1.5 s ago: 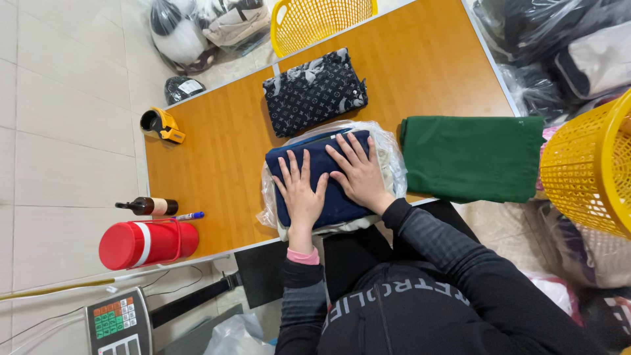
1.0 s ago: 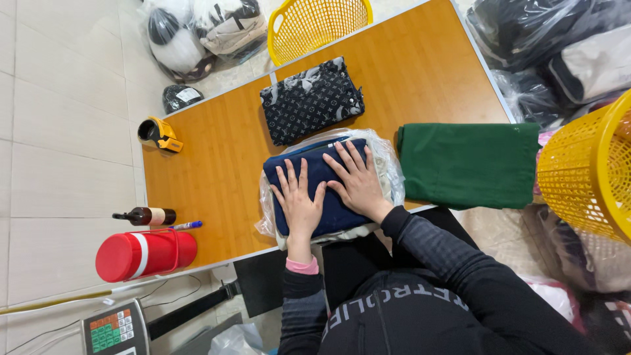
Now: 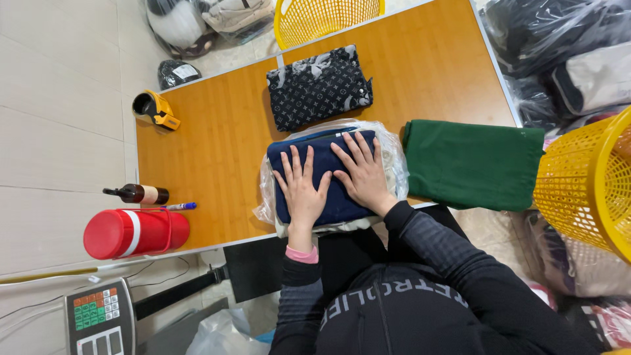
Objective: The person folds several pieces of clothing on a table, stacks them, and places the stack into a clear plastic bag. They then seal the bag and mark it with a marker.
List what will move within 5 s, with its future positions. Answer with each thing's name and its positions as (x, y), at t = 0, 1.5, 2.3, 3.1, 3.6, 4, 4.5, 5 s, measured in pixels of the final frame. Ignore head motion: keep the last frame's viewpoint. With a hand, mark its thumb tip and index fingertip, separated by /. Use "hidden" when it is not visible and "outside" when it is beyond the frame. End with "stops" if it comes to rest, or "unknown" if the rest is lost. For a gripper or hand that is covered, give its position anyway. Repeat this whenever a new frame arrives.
left hand: (330, 174)/(310, 149) (331, 175)/(311, 150) (329, 175)/(308, 151) (353, 168)/(333, 141) (351, 182)/(325, 152) (351, 181)/(323, 151) (347, 175)/(320, 144) (346, 172)/(319, 141)
right hand: (335, 172)/(334, 145) (336, 173)/(334, 147) (344, 184)/(338, 156) (445, 167)/(465, 146) (436, 163)/(454, 140) (380, 138)/(383, 114) (358, 107)/(324, 80) (354, 81)/(329, 65)

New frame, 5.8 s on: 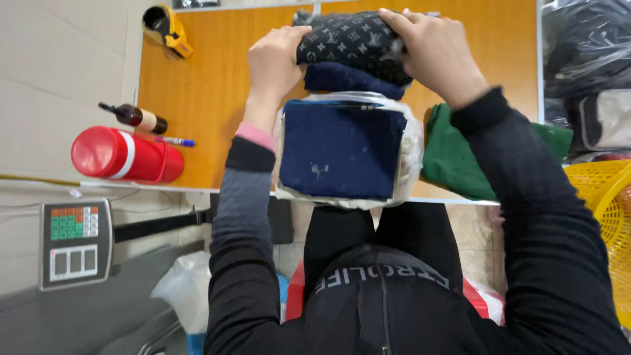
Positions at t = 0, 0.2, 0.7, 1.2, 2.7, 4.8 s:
black monogram-patterned garment: (353, 42) (346, 115) (344, 161) (344, 161) (351, 159) (351, 159)
folded navy garment: (350, 80) (350, 80) (350, 80) (350, 80) (350, 80) (358, 69)
left hand: (300, 61)/(307, 36) (289, 134)/(299, 116) (281, 200)/(275, 156) (291, 171)/(274, 147) (372, 140)/(359, 108) (274, 65)/(319, 58)
right hand: (399, 55)/(387, 17) (402, 139)/(380, 116) (405, 179)/(431, 148) (393, 164)/(411, 137) (411, 82)/(421, 72) (412, 28)/(419, 7)

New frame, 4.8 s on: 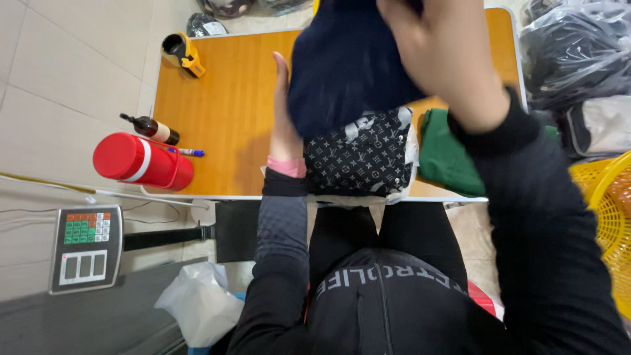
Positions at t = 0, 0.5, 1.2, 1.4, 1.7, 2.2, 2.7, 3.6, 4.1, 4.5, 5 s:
folded navy garment: (353, 64) (341, 163) (344, 160) (344, 161) (348, 161) (347, 162) (343, 161) stops
folded green garment: (454, 153) (454, 153) (454, 153) (454, 153) (454, 153) (454, 153) (454, 153) (454, 153) (454, 153) (454, 153) (560, 158)
left hand: (280, 72)/(320, 67) (305, 132)/(298, 116) (297, 124)/(285, 111) (296, 126)/(286, 105) (309, 128)/(301, 119) (300, 122)/(292, 116) (354, 151)/(348, 120) (343, 138)/(320, 111) (470, 220)/(476, 184) (459, 173)/(432, 147) (459, 176)/(436, 149)
right hand: (393, 21)/(397, 4) (390, 161)/(410, 121) (383, 130)/(395, 106) (383, 129)/(394, 113) (388, 133)/(402, 132) (382, 123)/(394, 123) (388, 125)/(398, 125) (368, 146)/(373, 119) (515, 168)/(559, 161) (527, 169)/(580, 157) (541, 171)/(554, 168)

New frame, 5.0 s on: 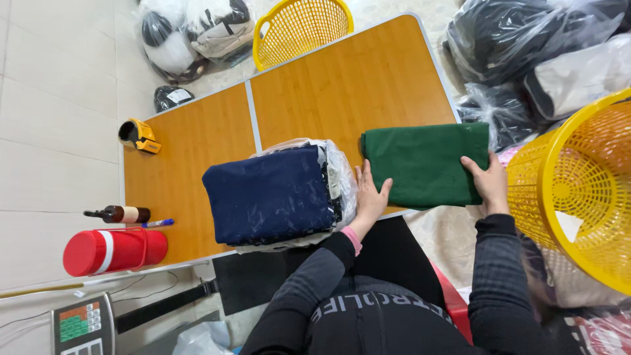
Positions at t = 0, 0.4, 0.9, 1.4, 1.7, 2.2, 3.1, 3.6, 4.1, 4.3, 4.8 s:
folded green garment: (425, 166) (440, 172) (448, 186) (429, 182) (291, 184) (237, 199) (247, 199) stops
left hand: (391, 182)/(365, 161) (399, 172)/(370, 154) (401, 179)/(386, 156) (360, 197)/(336, 167) (234, 209)/(203, 189) (187, 212)/(162, 197) (201, 189)/(174, 172) (219, 183)/(198, 167) (216, 183)/(196, 166) stops
right hand: (465, 160)/(480, 152) (485, 174)/(492, 169) (493, 190)/(501, 182) (488, 196)/(499, 177) (359, 177)/(379, 142) (286, 182)/(302, 146) (238, 191)/(242, 149) (239, 198)/(247, 156) (240, 200)/(252, 154) (242, 196)/(251, 155) (247, 188)/(252, 155)

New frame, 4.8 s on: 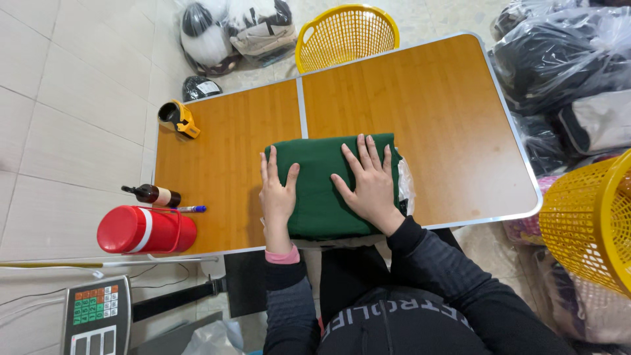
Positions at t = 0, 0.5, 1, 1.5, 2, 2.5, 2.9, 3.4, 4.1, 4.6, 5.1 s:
left hand: (296, 165)/(271, 146) (301, 169)/(274, 153) (364, 178)/(333, 145) (365, 180)/(332, 148) (379, 184)/(355, 150) (379, 182)/(355, 150) (378, 181)/(354, 148) (369, 177)/(351, 149) (329, 171)/(317, 150) stops
right hand: (334, 176)/(345, 144) (334, 178)/(346, 145) (378, 157)/(371, 134) (403, 171)/(416, 159) (404, 179)/(405, 183) (410, 174)/(410, 182) (417, 175)/(414, 175) (387, 170)/(392, 140) (339, 182)/(352, 148) (342, 179)/(352, 149) (331, 213)/(335, 184)

